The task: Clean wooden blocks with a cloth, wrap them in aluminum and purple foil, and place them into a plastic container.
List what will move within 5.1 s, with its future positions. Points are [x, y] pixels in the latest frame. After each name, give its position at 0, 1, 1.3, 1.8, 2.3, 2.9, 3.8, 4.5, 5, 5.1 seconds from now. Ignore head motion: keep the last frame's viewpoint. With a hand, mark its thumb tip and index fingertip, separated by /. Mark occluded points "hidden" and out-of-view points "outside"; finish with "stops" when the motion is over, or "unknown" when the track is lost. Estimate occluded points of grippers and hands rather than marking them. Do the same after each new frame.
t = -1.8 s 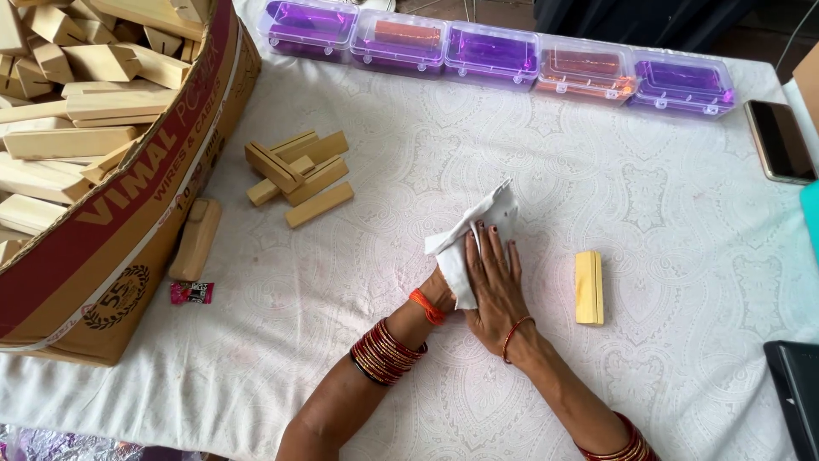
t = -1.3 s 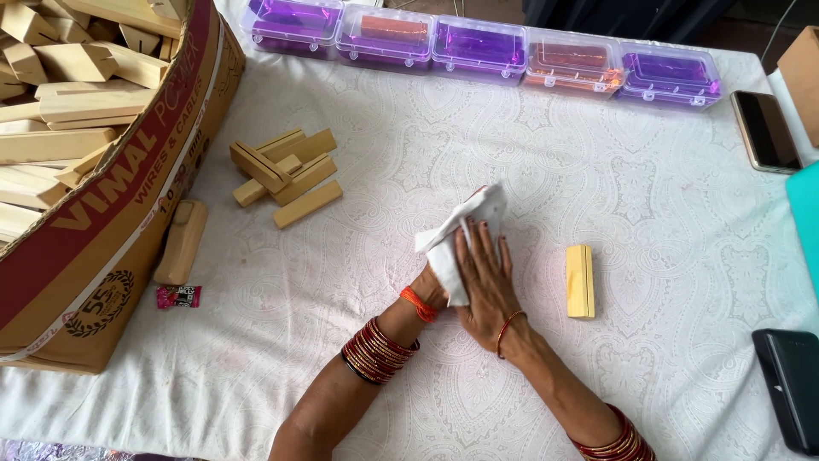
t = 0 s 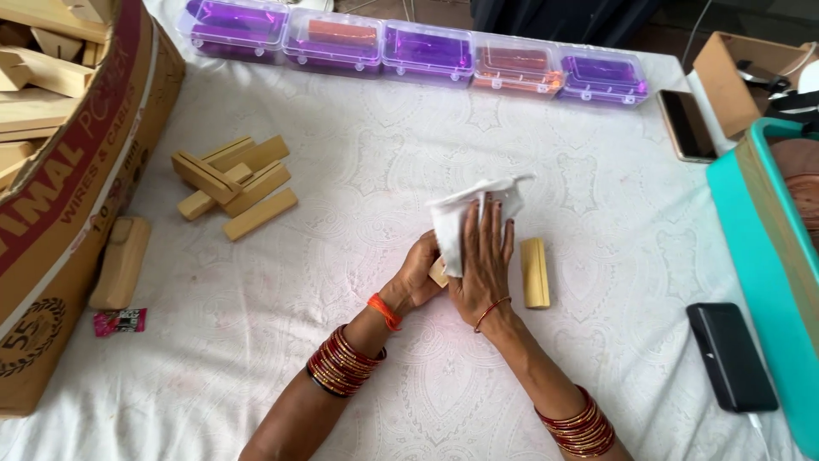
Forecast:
white cloth: [466, 213] [447, 219] [430, 232] [439, 227] [450, 218] [406, 241] [591, 162] [436, 229] [514, 203] [544, 211]
pale wooden block: [440, 270] hidden hidden hidden [433, 258] [418, 196] [448, 240] [441, 241] [436, 242] [434, 241]
left hand: [444, 227]/[467, 230] [432, 253]/[459, 223] [426, 224]/[450, 221] [436, 225]/[459, 224] [435, 214]/[466, 216] [416, 213]/[428, 189] [442, 218]/[461, 206] [430, 219]/[453, 215] [426, 221]/[451, 206] [422, 219]/[448, 206]
right hand: [448, 257]/[477, 208] [430, 270]/[456, 217] [445, 257]/[471, 207] [440, 258]/[462, 212] [438, 262]/[455, 217] [438, 263]/[451, 218] [627, 166]/[618, 151] [428, 249]/[455, 200] [543, 210]/[524, 207] [560, 216]/[538, 207]

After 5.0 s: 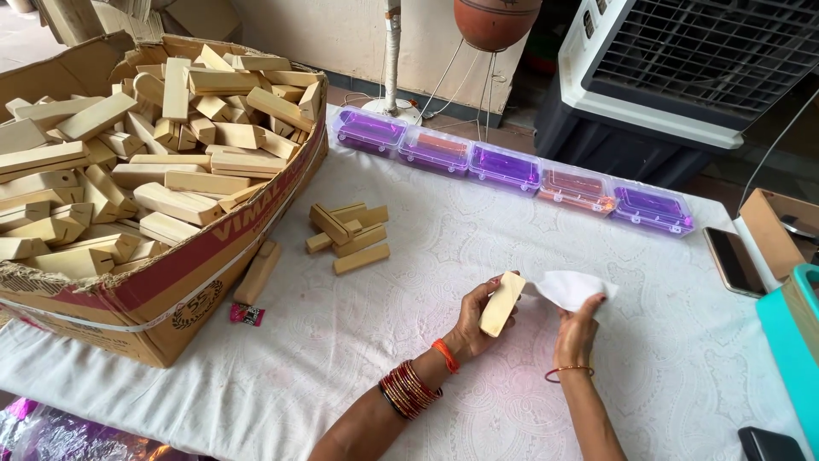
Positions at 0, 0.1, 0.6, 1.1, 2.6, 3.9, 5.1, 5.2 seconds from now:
white cloth: [571, 289] [599, 300] [484, 291] [480, 292] [546, 291] [529, 301] [505, 316] [529, 308]
pale wooden block: [502, 303] [499, 303] [501, 287] [503, 274] [508, 335] [500, 326] [508, 290] [510, 288]
left hand: [497, 283]/[518, 277] [494, 281]/[516, 276] [474, 281]/[503, 285] [470, 274]/[509, 277] [520, 306]/[535, 299] [504, 298]/[521, 294] [498, 292]/[511, 283] [510, 305]/[524, 294]
right hand: [598, 297]/[579, 296] [614, 304]/[593, 297] [478, 333]/[479, 293] [471, 337]/[485, 294] [521, 320]/[547, 290] [513, 339]/[532, 301] [496, 354]/[514, 313] [512, 347]/[530, 309]

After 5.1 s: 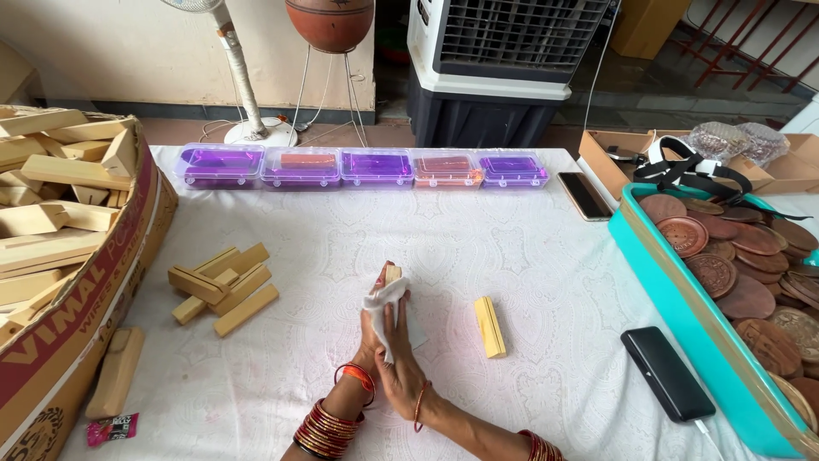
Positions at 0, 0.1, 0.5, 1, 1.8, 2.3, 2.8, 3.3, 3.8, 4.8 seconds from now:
white cloth: [388, 305] [408, 289] [388, 290] [386, 303] [440, 272] [451, 269] [445, 267] [442, 267] [413, 277] [431, 264]
left hand: [382, 282]/[396, 268] [395, 291]/[409, 274] [379, 294]/[385, 266] [368, 284]/[396, 264] [407, 294]/[429, 284] [402, 295]/[425, 277] [402, 292]/[433, 279] [390, 290]/[419, 278] [375, 283]/[410, 266] [402, 289]/[417, 279]
right hand: [387, 346]/[397, 298] [400, 333]/[411, 289] [384, 343]/[394, 293] [385, 341]/[395, 294] [427, 305]/[441, 267] [431, 307]/[444, 267] [432, 303]/[446, 265] [424, 308]/[442, 266] [407, 318]/[419, 277] [417, 307]/[431, 270]

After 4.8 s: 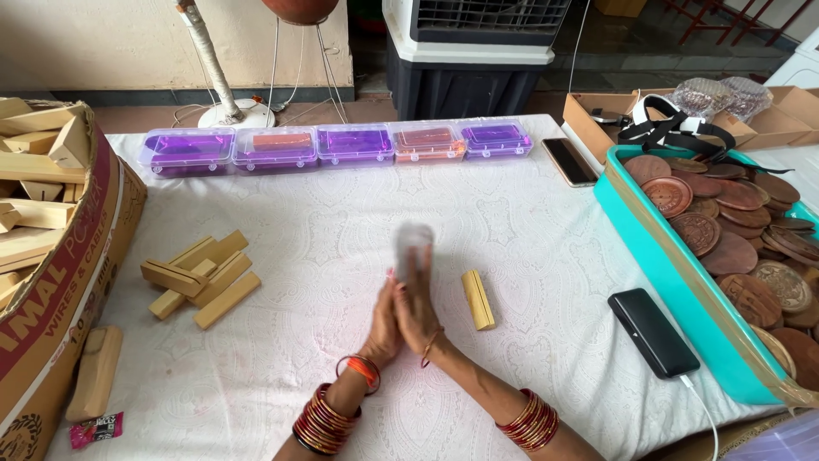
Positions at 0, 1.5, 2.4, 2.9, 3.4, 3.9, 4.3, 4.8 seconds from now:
white cloth: [413, 246] [398, 284] [422, 256] [434, 263] [432, 266] [420, 277] [424, 271] [408, 280]
left hand: [385, 273]/[401, 262] [375, 275]/[393, 270] [381, 284]/[404, 264] [381, 285]/[412, 265] [390, 286]/[420, 272] [385, 286]/[407, 276] [386, 284]/[410, 266] [374, 283]/[403, 262]
right hand: [402, 290]/[414, 252] [442, 263]/[448, 226] [407, 296]/[416, 258] [415, 297]/[423, 260] [421, 300]/[427, 263] [416, 302]/[420, 265] [418, 299]/[417, 266] [408, 306]/[410, 266]

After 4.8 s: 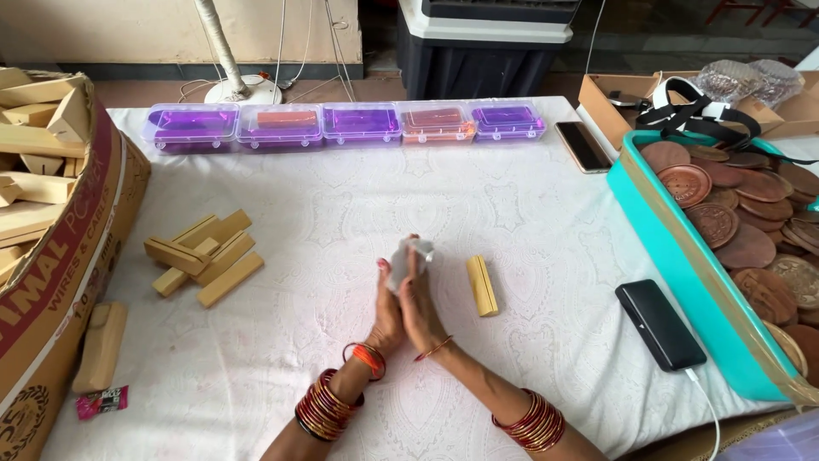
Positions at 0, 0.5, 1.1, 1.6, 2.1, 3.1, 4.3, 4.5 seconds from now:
white cloth: [407, 261] [417, 255] [427, 250] [396, 260] [402, 268] [367, 295] [394, 263] [422, 255]
pale wooden block: [404, 298] [405, 300] [412, 265] [395, 245] [391, 244] [383, 242] [409, 294] [414, 303]
left hand: [373, 263]/[403, 243] [380, 267]/[409, 252] [390, 258]/[405, 236] [382, 258]/[386, 238] [385, 259]/[390, 240] [375, 260]/[375, 235] [365, 269]/[394, 243] [386, 263]/[413, 256]
right hand: [407, 286]/[410, 247] [417, 284]/[426, 242] [405, 280]/[424, 244] [402, 280]/[400, 256] [394, 278]/[412, 245] [375, 313]/[397, 260] [410, 278]/[427, 240] [424, 263]/[444, 235]

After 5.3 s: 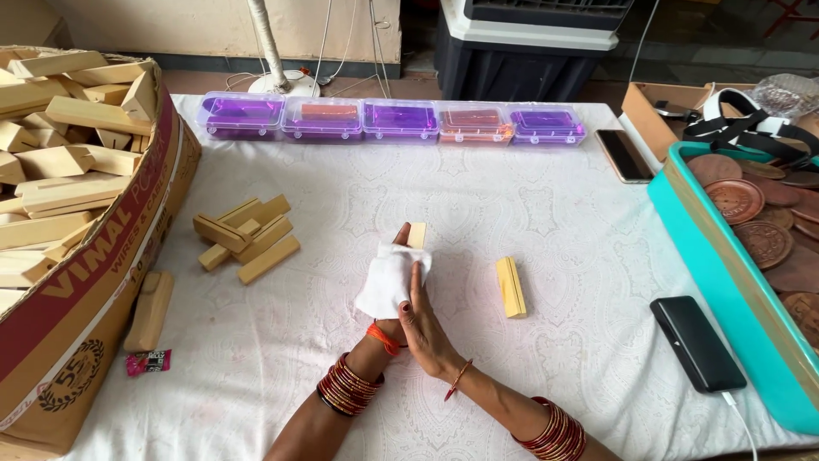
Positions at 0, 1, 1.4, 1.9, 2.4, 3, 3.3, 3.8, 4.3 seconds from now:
white cloth: [388, 279] [429, 251] [453, 256] [431, 253] [377, 293] [213, 296] [209, 296] [221, 303] [224, 306]
pale wooden block: [416, 237] [422, 251] [425, 257] [428, 264] stops
tan wooden block: [269, 259] [269, 259] [269, 259] [269, 259] [269, 259] [269, 259] [250, 261] [213, 277] [219, 289]
left hand: [397, 262]/[410, 232] [433, 272]/[436, 246] [403, 251]/[408, 232] [425, 296]/[414, 267] outside [248, 387]/[255, 378] [245, 319]/[223, 286] [245, 334]/[214, 293] outside
right hand: [409, 303]/[427, 258] [450, 273]/[456, 238] [464, 259]/[461, 248] [451, 262]/[444, 243] [376, 301]/[375, 263] [217, 317]/[204, 268] [258, 267]/[239, 245] [235, 276]/[215, 264] [320, 306]/[291, 299]

